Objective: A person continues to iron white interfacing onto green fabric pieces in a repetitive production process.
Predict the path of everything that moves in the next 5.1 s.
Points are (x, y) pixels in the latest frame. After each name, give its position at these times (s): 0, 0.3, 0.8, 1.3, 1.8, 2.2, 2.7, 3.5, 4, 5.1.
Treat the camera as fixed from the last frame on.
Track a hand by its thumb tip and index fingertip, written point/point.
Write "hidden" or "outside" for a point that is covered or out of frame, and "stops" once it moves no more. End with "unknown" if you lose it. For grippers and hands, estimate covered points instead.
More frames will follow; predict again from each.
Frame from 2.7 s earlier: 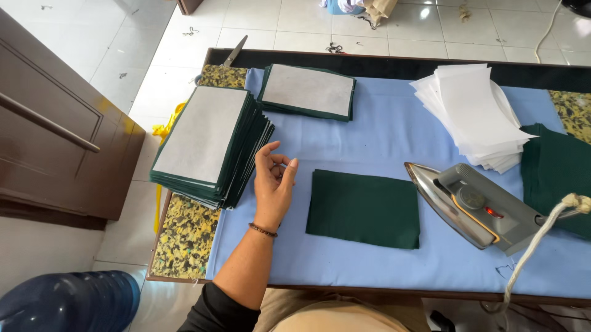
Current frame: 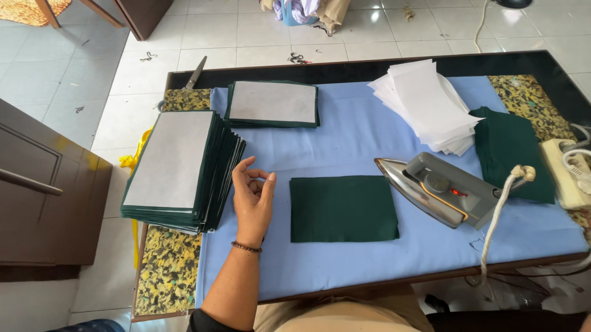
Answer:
grey electric iron: (440, 190) (440, 190) (440, 190) (440, 190) (440, 190) (440, 190) (440, 190) (428, 192) (376, 200) (334, 209)
white interfacing sheet: (432, 101) (432, 101) (432, 101) (430, 104) (360, 171) (342, 211) (344, 211) (320, 208) stops
left hand: (270, 177)/(252, 161) (271, 177)/(255, 161) (290, 187)/(287, 179) (287, 190)/(286, 179) (312, 192)/(290, 157) (301, 229)/(301, 220) (302, 231)/(301, 221) (301, 230)/(301, 220) (303, 230)/(300, 222) (253, 234)/(233, 214)

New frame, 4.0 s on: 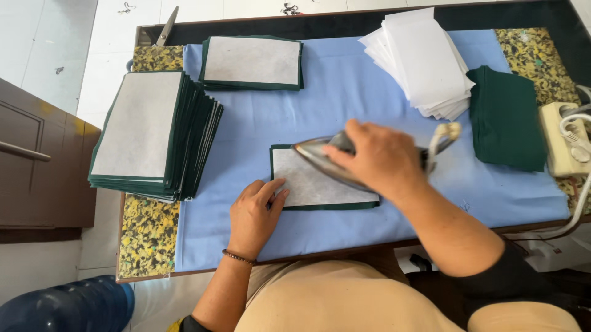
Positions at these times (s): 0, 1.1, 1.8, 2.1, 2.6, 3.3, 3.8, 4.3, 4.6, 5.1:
grey electric iron: (356, 161) (310, 171) (303, 188) (305, 194) (345, 187) (354, 180) (309, 157) (311, 157) (313, 156) (336, 151)
left hand: (285, 192)/(282, 184) (230, 196)/(206, 176) (148, 213)/(110, 213) (147, 213)/(115, 211) (154, 212)/(131, 208) (154, 211)/(137, 206) (154, 212)/(138, 208) (214, 212)/(213, 204) (278, 227)/(278, 209) (276, 225)/(278, 208)
right hand: (324, 153)/(353, 144) (278, 171)/(306, 164) (277, 199)/(302, 190) (279, 209)/(303, 196) (318, 188)/(350, 189) (323, 180)/(351, 174) (276, 155)/(301, 142) (277, 159)/(299, 144) (276, 157)/(302, 136) (300, 151)/(331, 129)

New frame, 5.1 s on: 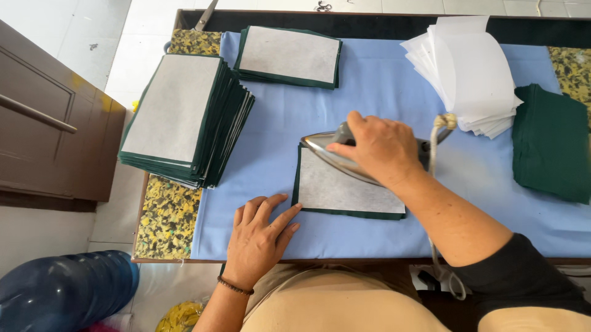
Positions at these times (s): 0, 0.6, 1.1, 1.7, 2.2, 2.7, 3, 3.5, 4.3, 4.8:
grey electric iron: (366, 155) (396, 150) (369, 172) (344, 191) (349, 193) (440, 186) (440, 186) (440, 186) (440, 186) (469, 180)
left hand: (295, 223)/(298, 206) (296, 224)/(299, 207) (296, 223)/(299, 208) (270, 223)/(266, 214) (270, 222)/(272, 212) (300, 221)/(303, 205) (296, 225)/(300, 205) (295, 220)/(298, 203) (290, 223)/(288, 197) (295, 221)/(297, 200)
right hand: (327, 150)/(361, 132) (354, 142)/(396, 133) (329, 171)/(358, 159) (306, 199)/(337, 190) (316, 213)/(341, 200) (400, 181)/(446, 172) (549, 145)/(559, 130) (534, 184)/(533, 168) (574, 161)/(578, 156) (460, 184)/(468, 143)

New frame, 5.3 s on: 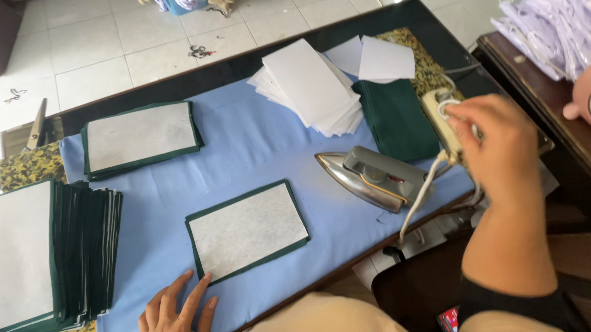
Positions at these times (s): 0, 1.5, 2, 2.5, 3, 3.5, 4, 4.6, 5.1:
green fabric piece: (399, 120) (398, 119) (414, 116) (316, 244) (297, 230) (259, 228) (234, 185) (241, 224) (254, 263)
left hand: (215, 295)/(207, 275) (212, 298)/(201, 278) (203, 294)/(194, 274) (266, 261)/(268, 247) (230, 257)/(233, 258) (208, 241)/(199, 234) (162, 210)/(161, 207) (195, 271)/(196, 269) (202, 285)/(201, 274)
right hand: (457, 116)/(448, 109) (429, 124)/(435, 120) (449, 98)/(440, 85) (360, 163)/(348, 162) (349, 174)/(341, 169) (300, 188)/(298, 184) (291, 161)/(293, 154) (301, 217)/(302, 216) (312, 232)/(307, 231)

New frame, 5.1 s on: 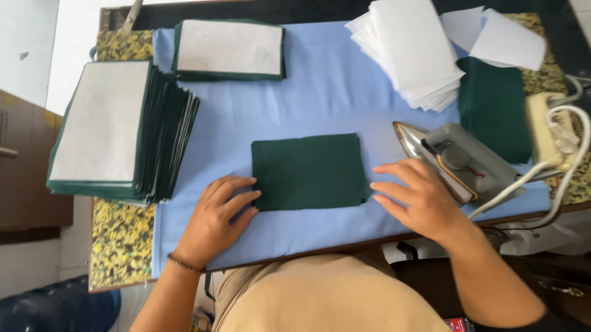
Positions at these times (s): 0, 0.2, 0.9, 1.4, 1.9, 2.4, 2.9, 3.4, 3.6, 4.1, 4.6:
grey electric iron: (455, 163) (455, 163) (455, 163) (455, 163) (455, 163) (455, 163) (455, 163) (455, 163) (455, 163) (439, 159) (332, 152)
white interfacing sheet: (508, 41) (508, 41) (519, 36) (359, 201) (310, 176) (309, 172) (306, 173) (305, 174) (305, 175) (296, 183) (296, 183)
left hand: (256, 206)/(258, 195) (253, 211)/(256, 195) (242, 207)/(243, 191) (296, 186)/(293, 173) (268, 173)/(238, 137) (263, 167)/(243, 139) (262, 168)/(244, 145) (261, 167)/(242, 145) (261, 167)/(242, 145) (263, 168)/(247, 148) (260, 169)/(240, 148)
right hand: (377, 192)/(372, 189) (469, 135)/(472, 139) (548, 12)/outside (405, 155)/(390, 141) (353, 157)/(366, 131) (352, 155)/(365, 131) (348, 174)/(344, 166) (346, 191)/(337, 183) (346, 191)/(339, 185) (421, 125)/(455, 137) (298, 143)/(327, 136)

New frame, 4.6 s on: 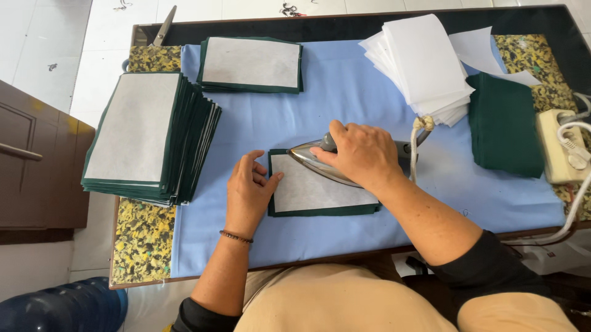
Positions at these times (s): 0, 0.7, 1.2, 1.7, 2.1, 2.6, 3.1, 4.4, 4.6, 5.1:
grey electric iron: (351, 159) (330, 159) (308, 187) (311, 198) (306, 187) (322, 184) (362, 165) (325, 194) (325, 194) (300, 181)
left hand: (278, 175)/(260, 155) (274, 178)/(257, 158) (229, 206)/(215, 190) (217, 206)/(202, 195) (223, 208)/(215, 199) (278, 229)/(277, 214) (279, 228)/(278, 213) (248, 231)/(231, 225) stops
right hand: (316, 151)/(344, 145) (293, 155)/(318, 145) (277, 198)/(302, 188) (281, 207)/(299, 196) (278, 178)/(303, 169) (292, 176)/(317, 165) (326, 151)/(359, 143) (288, 195)/(320, 193) (287, 196)/(319, 191) (260, 178)/(294, 163)

